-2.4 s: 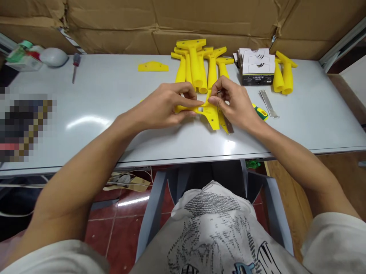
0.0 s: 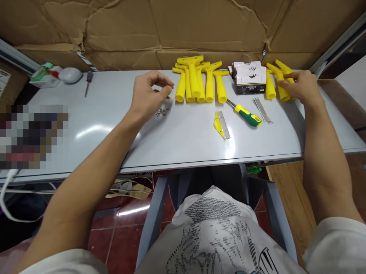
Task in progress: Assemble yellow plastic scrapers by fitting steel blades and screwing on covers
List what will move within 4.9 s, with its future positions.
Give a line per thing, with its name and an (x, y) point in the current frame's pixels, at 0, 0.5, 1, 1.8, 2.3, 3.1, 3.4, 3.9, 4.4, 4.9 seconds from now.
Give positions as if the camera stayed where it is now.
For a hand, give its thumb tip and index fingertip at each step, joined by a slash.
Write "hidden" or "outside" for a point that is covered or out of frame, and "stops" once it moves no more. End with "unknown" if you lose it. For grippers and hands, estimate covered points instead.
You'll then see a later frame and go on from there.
yellow plastic cover plate: (218, 126) (218, 126) (218, 126) (227, 122) (218, 126) (250, 121) (228, 124) (152, 73) (157, 81) (155, 80)
steel scraper blade: (224, 125) (224, 125) (224, 125) (231, 125) (222, 126) (259, 110) (238, 110) (240, 125) (259, 118) (268, 111)
left hand: (176, 88)/(169, 86) (176, 90)/(171, 86) (172, 84)/(165, 81) (197, 115)/(203, 117) (215, 139)/(216, 117) (168, 112)/(170, 117) (186, 107)/(186, 104) (151, 76)/(141, 71) (150, 81)/(142, 78) (151, 85)/(145, 82)
right hand: (278, 82)/(286, 78) (277, 78)/(285, 78) (295, 66)/(295, 63) (230, 119)/(223, 113) (220, 122)/(218, 120) (251, 119)/(254, 96) (227, 122)/(234, 95) (235, 123)/(241, 106) (252, 117)/(265, 98) (261, 107)/(265, 97)

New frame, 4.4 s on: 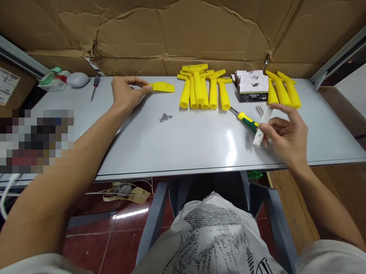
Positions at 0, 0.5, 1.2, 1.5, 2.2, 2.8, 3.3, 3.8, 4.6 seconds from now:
yellow plastic scraper handle: (224, 94) (224, 94) (224, 94) (224, 94) (228, 84) (230, 55) (288, 17) (220, 107) (200, 135)
steel scraper blade: (262, 126) (270, 119) (260, 112) (262, 117) stops
green and yellow screwdriver: (246, 120) (246, 120) (246, 120) (246, 120) (246, 120) (246, 120) (246, 120) (246, 120) (261, 123)
yellow plastic cover plate: hidden hidden hidden hidden hidden hidden hidden (202, 64) (219, 137)
steel scraper blade: hidden hidden hidden hidden hidden hidden hidden (200, 51) (225, 136)
left hand: (154, 87)/(147, 84) (155, 91)/(149, 87) (157, 91)/(151, 86) (156, 91)/(150, 84) (187, 103)/(186, 91) (220, 110)/(211, 85) (221, 107)/(213, 89) (231, 114)/(227, 110) (193, 136)/(198, 132)
right hand: (256, 126)/(269, 107) (263, 115)/(267, 105) (259, 116)/(259, 114) (260, 106)/(257, 108) (227, 79)/(226, 85) (235, 27)/(245, 30) outside (235, 136)/(235, 138) (270, 118)/(269, 120)

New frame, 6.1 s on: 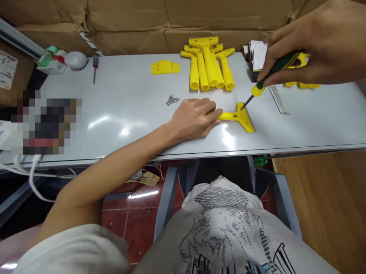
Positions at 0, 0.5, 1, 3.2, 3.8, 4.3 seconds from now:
yellow plastic scraper handle: (225, 116) (223, 110) stops
green and yellow screwdriver: (272, 74) (270, 72) (268, 70) hidden (263, 69) (286, 91)
yellow plastic cover plate: (245, 118) (242, 111) stops
steel scraper blade: (250, 117) (247, 110) stops
left hand: (222, 120)/(219, 113) (216, 114)/(216, 109) stops

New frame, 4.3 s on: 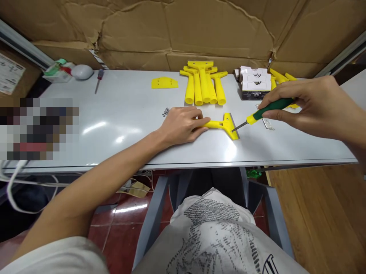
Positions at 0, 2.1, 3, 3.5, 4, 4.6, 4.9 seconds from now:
green and yellow screwdriver: (265, 111) (254, 105) (254, 101) (255, 100) (254, 100) (254, 101) (274, 87)
right hand: (266, 112)/(259, 109) (236, 109)/(248, 97) (251, 104)/(251, 93) (254, 108)/(254, 93) unknown

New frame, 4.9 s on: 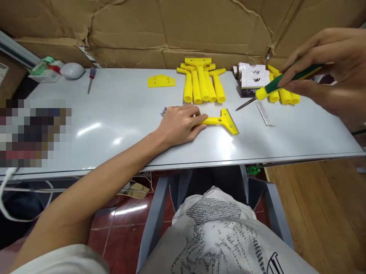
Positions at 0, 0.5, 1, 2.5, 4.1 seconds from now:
yellow plastic scraper handle: (210, 121) (205, 122) (205, 118) (148, 107) (133, 95)
green and yellow screwdriver: (276, 84) (256, 116) hidden hidden (267, 120)
yellow plastic cover plate: (229, 122) (224, 123) (225, 119) (226, 128) (228, 131)
steel scraper blade: (233, 121) (230, 123) (231, 119) (229, 119) (226, 122)
left hand: (205, 124)/(205, 119) (202, 125)/(205, 117) (200, 121)/(199, 115) (150, 109)/(143, 100) (148, 102)/(142, 90)
right hand: (283, 88)/(274, 85) (260, 120)/(260, 120) (226, 120)/(227, 109) (226, 118)/(231, 114) (229, 119)/(225, 113)

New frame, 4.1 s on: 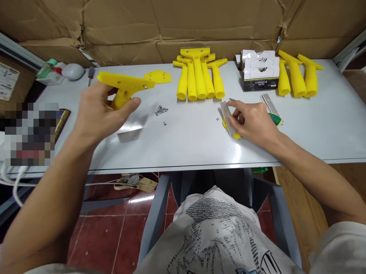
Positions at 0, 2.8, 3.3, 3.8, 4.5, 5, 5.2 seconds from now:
yellow plastic scraper handle: (123, 93) (322, 72) (316, 67) (316, 71) stops
yellow plastic cover plate: (230, 129) (232, 136) (232, 136) (232, 136) (232, 136) (231, 114) (237, 123)
steel scraper blade: (228, 119) (218, 109) (218, 109) (218, 109) (218, 109) (233, 106) (235, 106)
left hand: (139, 101)/(135, 88) (293, 85)/(299, 85) (294, 88)/(301, 84) (303, 94)/(306, 81) (207, 116)/(208, 118) (213, 121)/(220, 123) (222, 124)/(229, 123)
right hand: (229, 116)/(225, 110) (306, 78)/(312, 77) (305, 72)/(307, 75) (317, 76)/(312, 69) (345, 52)/(343, 44) (229, 123)/(223, 111) (236, 120)/(233, 111)

